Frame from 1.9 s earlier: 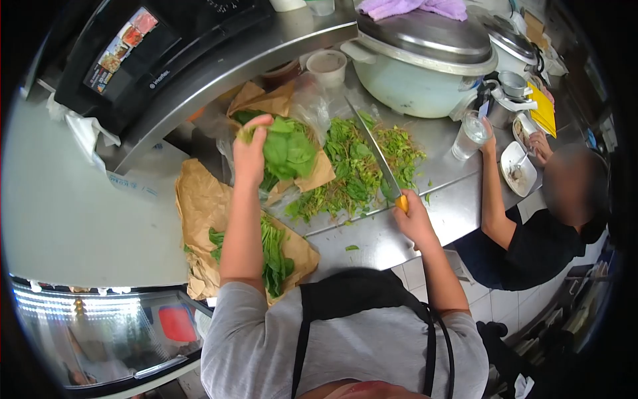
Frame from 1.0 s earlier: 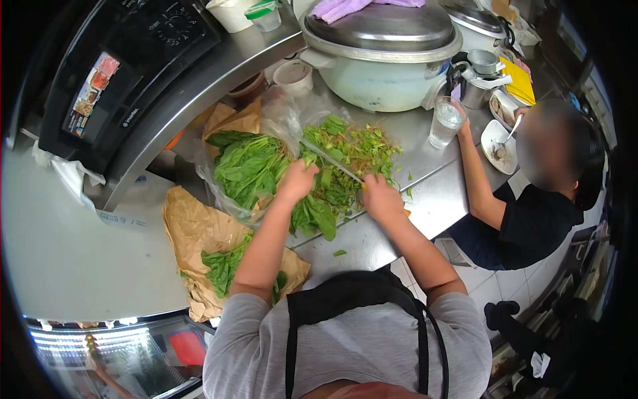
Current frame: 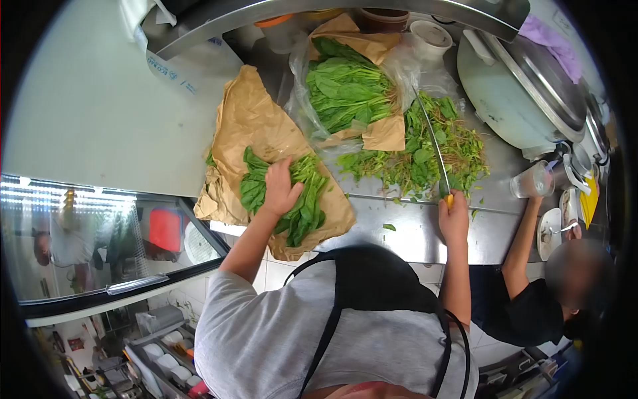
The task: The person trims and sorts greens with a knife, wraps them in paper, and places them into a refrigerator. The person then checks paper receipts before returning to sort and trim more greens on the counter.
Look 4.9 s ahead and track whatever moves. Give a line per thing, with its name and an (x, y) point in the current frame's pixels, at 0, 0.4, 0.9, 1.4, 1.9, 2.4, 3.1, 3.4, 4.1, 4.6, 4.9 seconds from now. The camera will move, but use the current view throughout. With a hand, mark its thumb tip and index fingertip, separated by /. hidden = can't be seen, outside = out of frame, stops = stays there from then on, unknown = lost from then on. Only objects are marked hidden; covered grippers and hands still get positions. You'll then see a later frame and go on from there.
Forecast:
knife with yellow handle: (438, 155) (431, 152) (426, 152) (426, 152) (427, 153) (424, 155) (428, 148) (434, 155) (436, 149) (457, 191) (442, 154)
bunch of leafy greens: (274, 180) (289, 185) hidden hidden hidden hidden hidden hidden hidden hidden hidden
bunch of leafy greens: hidden hidden (356, 85) (337, 86) (334, 96) (344, 90) (351, 87) (373, 113) (412, 150) (399, 136) (394, 141)
left hand: (303, 183)/(291, 157) (263, 140)/(272, 136) (381, 102)/(383, 92) (323, 76)/(319, 62) (323, 81)/(324, 71) (351, 93)/(353, 84) (363, 82)/(359, 72) (390, 120)/(388, 97) (425, 153)/(425, 150) (415, 124)/(410, 127) (407, 139)/(404, 138)
right hand: (444, 201)/(451, 192) (441, 199)/(449, 186) (437, 196)/(444, 182) (436, 196)/(443, 182) (433, 195)/(441, 177) (428, 194)/(442, 174) (435, 203)/(442, 189) (431, 196)/(438, 183) (441, 200)/(452, 186) (457, 225)/(463, 216) (443, 193)/(452, 182)

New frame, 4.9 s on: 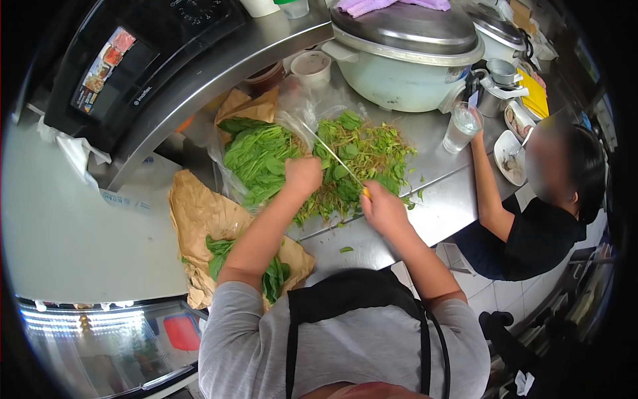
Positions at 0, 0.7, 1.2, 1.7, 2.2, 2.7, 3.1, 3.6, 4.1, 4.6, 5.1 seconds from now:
knife with yellow handle: (344, 168) (337, 186) (344, 165) (334, 170) (321, 152) (348, 162) (352, 161) (328, 175) (328, 165) (333, 166) (337, 177)
bunch of leafy greens: (295, 183) (290, 186) (267, 193) (251, 249) (207, 268) (222, 261) (222, 261) hidden hidden hidden hidden
large bunch of leafy greens: hidden hidden hidden hidden hidden hidden hidden hidden (257, 142) (256, 145) (249, 161)
torn brown paper wrapper: (267, 135) (267, 135) (267, 135) (267, 135) (267, 135) (267, 135) (267, 135) (267, 135) (278, 146) (274, 139) (266, 142)
left hand: (316, 171)/(314, 172) (309, 176)/(310, 176) (281, 163)/(283, 168) (294, 213)/(291, 211) (238, 242)/(228, 236) (228, 241)/(219, 229) (206, 201)/(202, 191) (263, 124)/(267, 107) (284, 137)/(278, 118) (273, 146)/(266, 128) (282, 161)/(263, 134)
right hand: (363, 198)/(367, 184) (357, 210)/(360, 206) (364, 199)/(370, 187) (309, 202)/(312, 197) (323, 163)/(322, 157) (358, 188)/(363, 177) (380, 191)/(381, 167) (357, 198)/(354, 185) (347, 185)/(346, 178) (352, 183)/(350, 178) (354, 194)/(353, 185)

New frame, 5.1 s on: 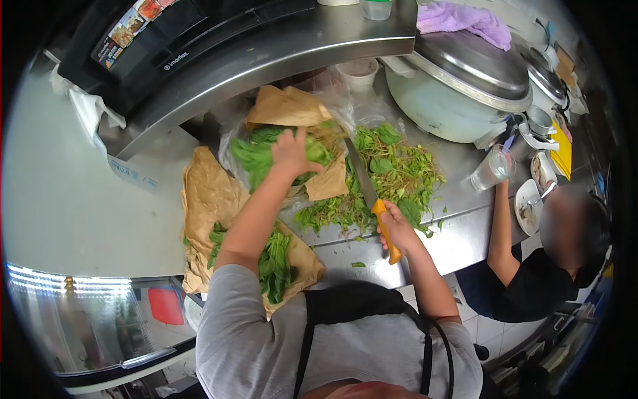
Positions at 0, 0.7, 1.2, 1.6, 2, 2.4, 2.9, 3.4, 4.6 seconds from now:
knife with yellow handle: (368, 192) (392, 208) (370, 212) (371, 215) (369, 217) (364, 205) (367, 206) (402, 221) (373, 202)
large bunch of leafy greens: (277, 155) (292, 162) (288, 168) (286, 168) (287, 171) (279, 176) (243, 166) (330, 190) (297, 196)
left hand: (314, 162)/(299, 130) (316, 168)/(304, 150) (303, 159)/(296, 145) (300, 157)/(296, 143) (307, 162)/(294, 140) (286, 152)/(284, 139) (235, 124)/(232, 112) (348, 178)/(343, 170) (302, 166)/(301, 157)
right hand: (382, 213)/(381, 203) (405, 245)/(406, 228) (387, 247)/(388, 225) (391, 249)/(390, 228) (384, 246)/(384, 223) (379, 234)/(379, 214) (379, 230)/(380, 210) (409, 251)/(415, 229) (386, 235)/(390, 222)

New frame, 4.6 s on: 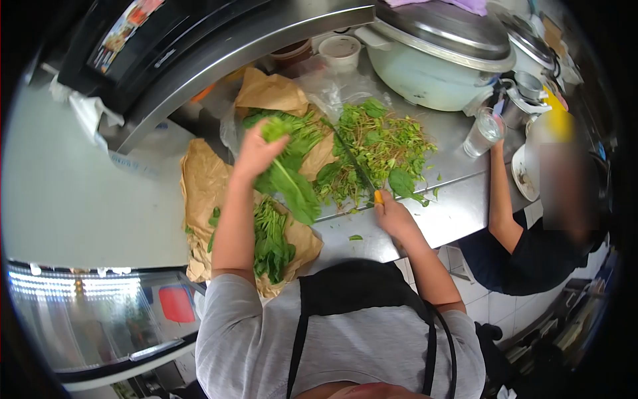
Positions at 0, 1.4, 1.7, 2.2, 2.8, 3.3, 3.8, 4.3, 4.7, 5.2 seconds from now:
knife with yellow handle: (363, 173) (356, 203) (353, 193) (355, 193) (375, 210) (368, 208) (372, 218) (356, 208) (342, 197) (367, 204)
large bunch of leafy greens: (285, 170) (270, 170) (272, 169) (285, 169) (286, 181) (288, 182) (244, 187) (221, 213) (280, 192) (291, 176)
left hand: (286, 138)/(284, 130) (296, 154)/(286, 146) (295, 150)/(285, 140) (309, 153)/(306, 142) (319, 170)/(314, 158) (316, 168)/(314, 162) (232, 140)/(230, 135) (214, 169)/(212, 165) (287, 158)/(280, 140) (315, 161)/(311, 148)
right hand: (378, 203)/(382, 191) (381, 235)/(381, 216) (373, 224)/(375, 209) (372, 221)/(374, 205) (395, 241)/(397, 225) (383, 234)/(384, 224) (383, 235)/(386, 223) (378, 237)/(379, 220) (367, 229)/(367, 211) (384, 241)/(388, 224)

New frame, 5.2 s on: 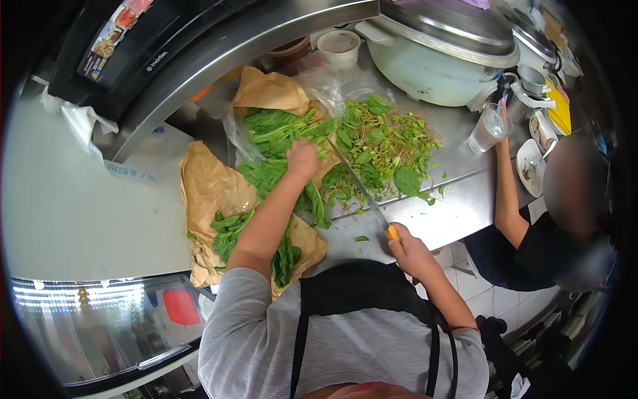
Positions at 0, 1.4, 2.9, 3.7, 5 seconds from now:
knife with yellow handle: (373, 205) (358, 218) (370, 201) (361, 168) (533, 276)
large bunch of leafy greens: (294, 178) (165, 240) (250, 235) (248, 239) hidden
left hand: (317, 161)/(313, 147) (153, 185)/(152, 175) (259, 228)/(228, 213) (214, 223)/(215, 214) (564, 298)/(561, 325)
right hand: (392, 243)/(394, 225) (390, 234)/(390, 222) (396, 230)/(402, 213) (375, 204)/(387, 180) (544, 331)/(553, 332)

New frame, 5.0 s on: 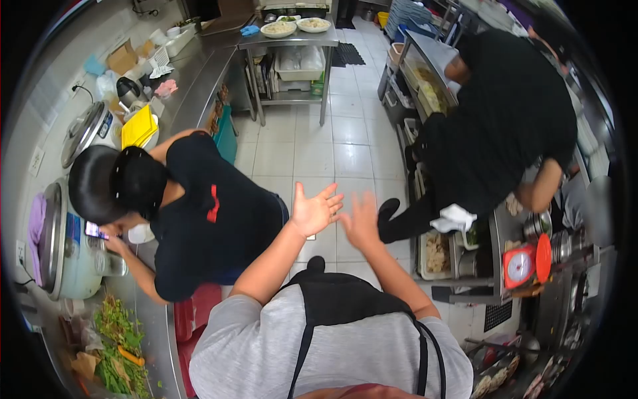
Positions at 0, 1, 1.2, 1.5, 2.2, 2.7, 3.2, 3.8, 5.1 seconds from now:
white paper receipt: hidden hidden hidden hidden outside outside outside (175, 17) outside
white paper receipt: hidden hidden hidden hidden hidden hidden outside (181, 21) (164, 65)
left hand: (297, 181)/(341, 185) (244, 91)/(259, 87) (223, 88)/(232, 83) (202, 65)/(209, 62) outside outside outside (169, 14)/(170, 18) (167, 61)/(161, 69)
right hand: (340, 217)/(353, 194) (287, 97)/(288, 99) (266, 83)/(257, 79) (239, 44)/(234, 42) (246, 35)/(249, 35) (245, 32)/(248, 32) (244, 34)/(248, 33) (173, 16)/(170, 22) outside

